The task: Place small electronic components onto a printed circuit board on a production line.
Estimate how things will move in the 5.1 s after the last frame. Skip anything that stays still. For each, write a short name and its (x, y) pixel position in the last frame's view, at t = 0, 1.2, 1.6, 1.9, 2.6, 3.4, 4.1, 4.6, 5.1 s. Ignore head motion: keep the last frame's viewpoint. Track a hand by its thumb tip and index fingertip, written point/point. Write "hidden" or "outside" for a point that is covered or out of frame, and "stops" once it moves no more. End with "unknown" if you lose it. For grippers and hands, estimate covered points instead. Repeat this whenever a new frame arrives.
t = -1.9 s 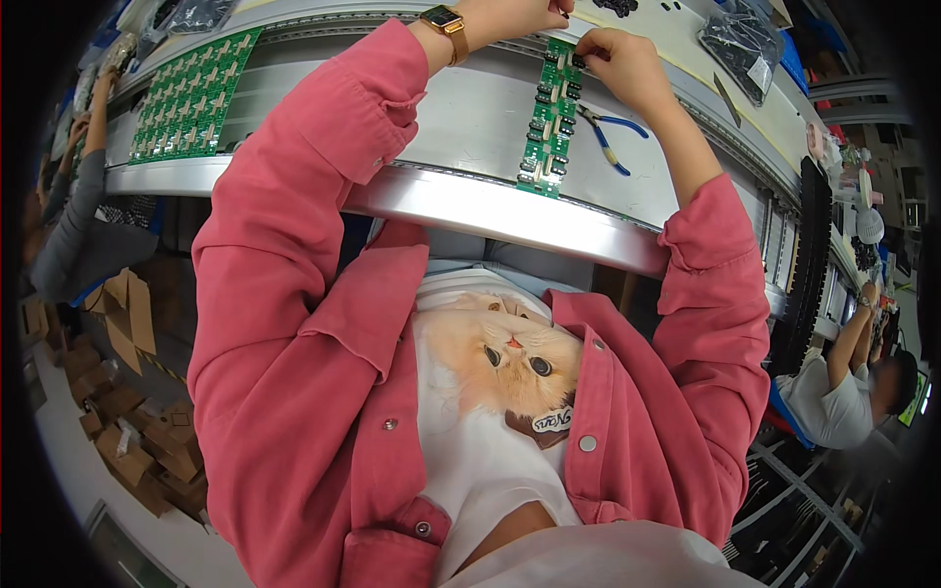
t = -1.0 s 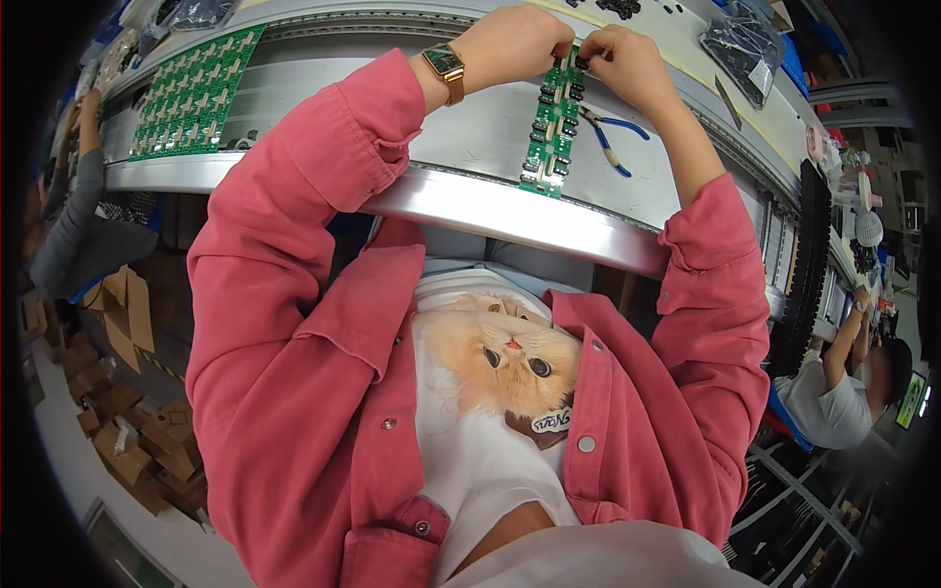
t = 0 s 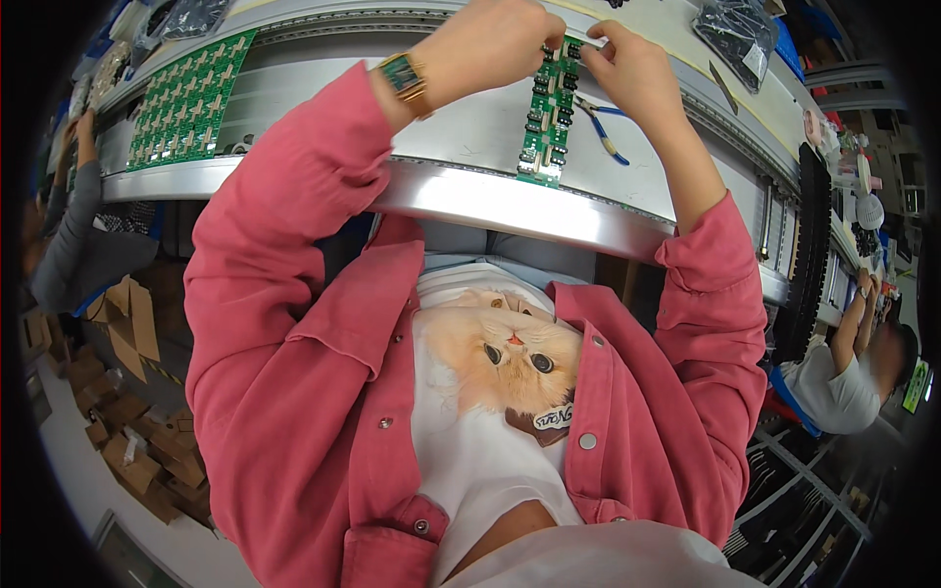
narrow green circuit board: (550, 109) (567, 112) (786, 201) (805, 277) (799, 278) (813, 277) stops
narrow green circuit board: (221, 93) (221, 93) (221, 93) (221, 93) (221, 93) (221, 93) (234, 89) (291, 49) (562, 107)
left hand: (536, 58)/(539, 52) (440, 141)/(434, 121) (429, 140)/(429, 124) (417, 138)/(415, 125) (417, 138)/(416, 128) (421, 161)/(424, 148) unknown
right hand: (593, 56)/(595, 45) (561, 89)/(598, 52) (778, 171)/(802, 185) (820, 252)/(821, 280) (811, 257)/(812, 288) (349, 66)/(350, 61) (246, 85)/(250, 92) (312, 26)/(316, 40) (579, 103)/(584, 121)

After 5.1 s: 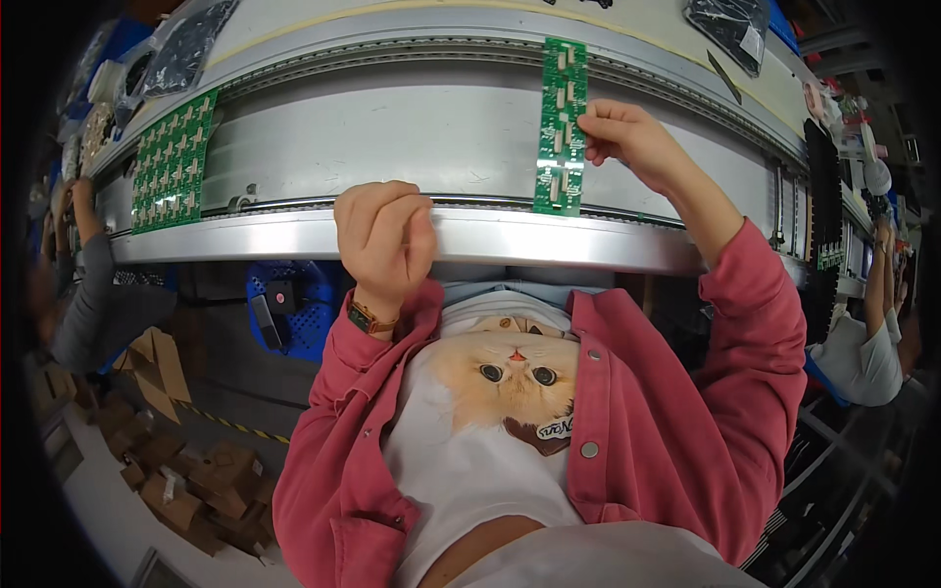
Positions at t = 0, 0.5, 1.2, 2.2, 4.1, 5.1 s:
narrow green circuit board: (562, 125) (545, 130) stops
left hand: (424, 216)/(427, 208) (422, 208)/(426, 202) (440, 211)/(441, 198) outside (507, 197)/(522, 181) (510, 201)/(523, 188)
right hand: (578, 118)/(587, 138) (563, 125)/(567, 142) (561, 121)/(565, 139) outside/(564, 2) (578, 190)/(565, 172) (572, 193)/(560, 181)

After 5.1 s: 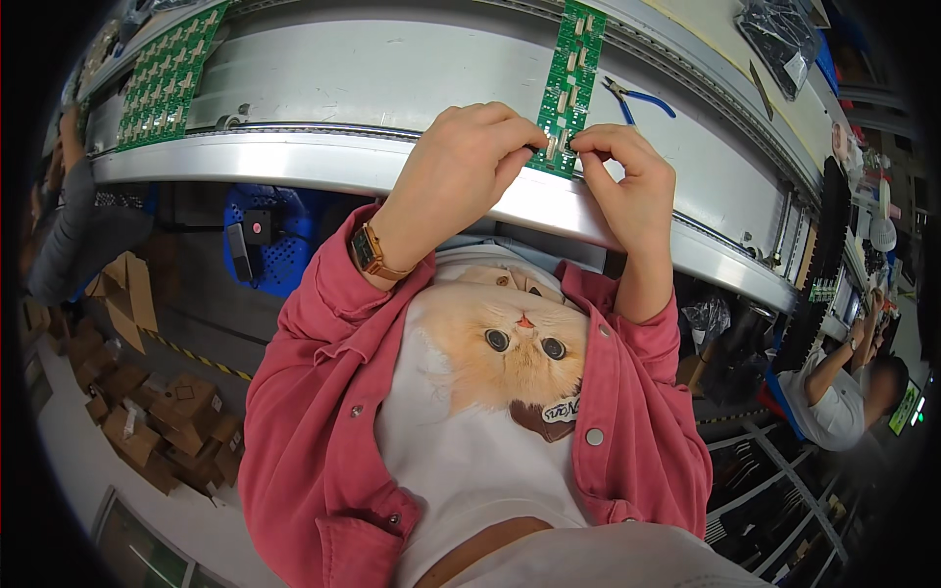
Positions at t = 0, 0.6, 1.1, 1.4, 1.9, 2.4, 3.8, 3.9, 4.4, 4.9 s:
left hand: (521, 155)/(538, 143) (521, 155)/(538, 144) (521, 155)/(537, 144) (521, 155)/(537, 144) (521, 156)/(537, 146) (521, 159)/(537, 148) (518, 139)/(531, 130) (521, 141)/(533, 133) (526, 146)/(534, 138) (511, 73)/(529, 57)
right hand: (587, 161)/(577, 146) (585, 160)/(577, 143) (581, 157)/(577, 136) (584, 158)/(580, 136) (583, 158)/(577, 140) (584, 159)/(577, 144) outside outside (643, 14)/outside (621, 109)/(609, 100)

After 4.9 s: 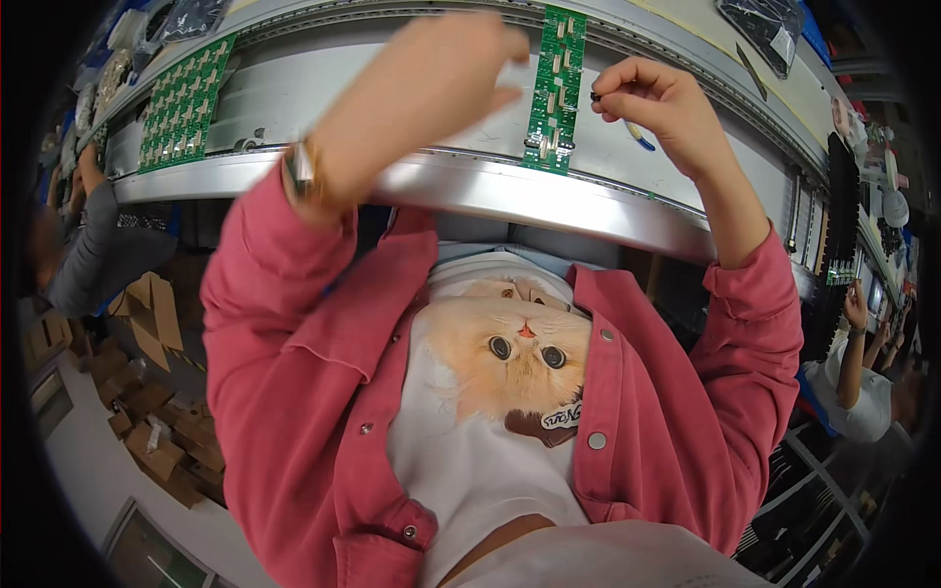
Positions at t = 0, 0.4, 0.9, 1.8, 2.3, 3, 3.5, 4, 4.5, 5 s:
small black capacitor: (595, 97) (573, 109) (565, 133) stops
small black capacitor: hidden hidden hidden (559, 105) (533, 139) stops
left hand: (495, 80)/(511, 62) outside outside (538, 111)/(556, 97) (515, 153)/(523, 148) (513, 152)/(521, 148) outside outside outside (545, 3)/(553, 0)
right hand: (605, 102)/(593, 95) (587, 118)/(577, 108) (583, 133)/(572, 128) outside outside outside (587, 88)/(569, 72) (588, 103)/(575, 93) (586, 102)/(572, 96) (617, 28)/(606, 17)

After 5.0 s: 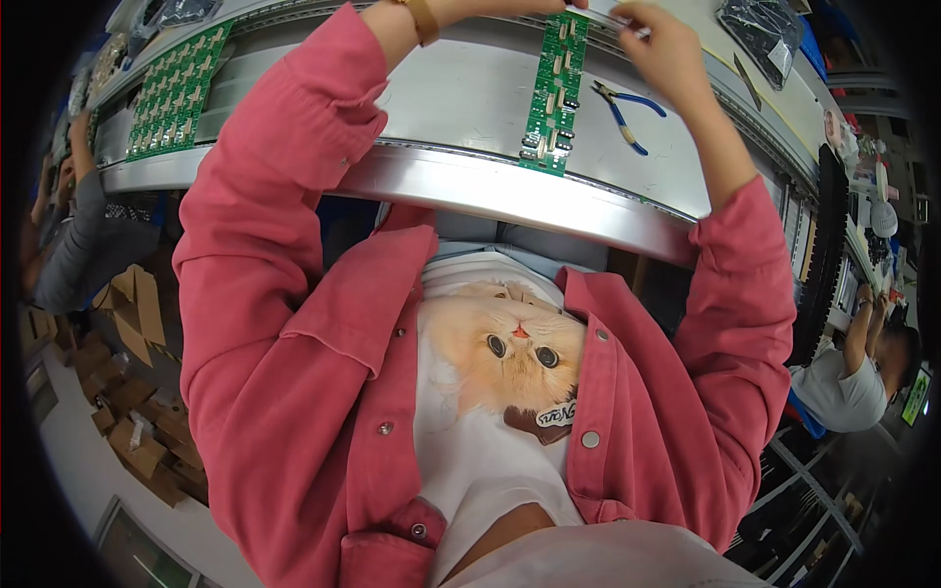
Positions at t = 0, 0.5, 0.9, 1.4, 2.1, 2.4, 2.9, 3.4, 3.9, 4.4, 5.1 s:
small black capacitor: (569, 6) (549, 80) (548, 96) stops
small black capacitor: hidden hidden hidden hidden (597, 35) (599, 51) (590, 73) (579, 89) stops
small black capacitor: hidden hidden hidden hidden hidden hidden hidden hidden hidden (574, 49) (550, 104)
left hand: (557, 5)/(565, 3) (536, 83)/(544, 73) (534, 90)/(536, 89) (532, 89)/(535, 93) outside outside outside outside outside (555, 46)/(563, 49) (541, 103)/(552, 99)
right hand: (625, 36)/(615, 24) (653, 5)/(652, 3) (659, 9)/(658, 10) (658, 9)/(655, 1) (601, 35)/(583, 17) (602, 61)/(589, 47) (599, 78)/(590, 68) (591, 95)/(581, 86) (593, 98)/(581, 90) (657, 16)/(648, 8) (659, 11)/(658, 14)

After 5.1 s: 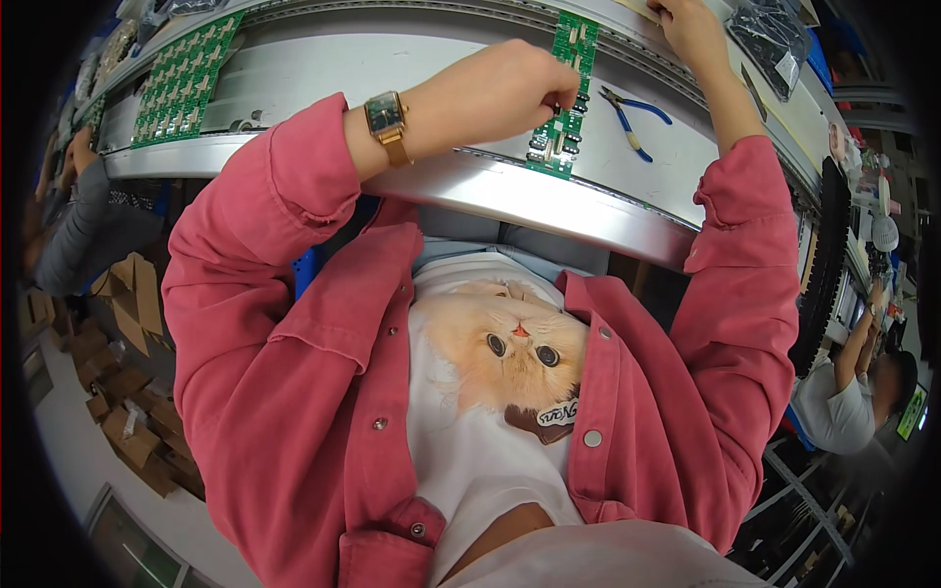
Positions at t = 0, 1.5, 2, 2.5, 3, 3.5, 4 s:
small black capacitor: hidden hidden hidden (565, 2) (561, 50) (561, 63) (560, 65)
small black capacitor: hidden hidden hidden hidden (663, 0) (660, 2) (638, 3)
left hand: (546, 106)/(557, 102) outside outside (553, 9)/(563, 4) (550, 56)/(556, 58) stops
right hand: (666, 17)/(664, 20) (601, 85)/(588, 73) (601, 75)/(588, 65) (628, 40)/(618, 30) (668, 12)/(667, 6) (665, 15)/(661, 11) (640, 13)/(636, 3)

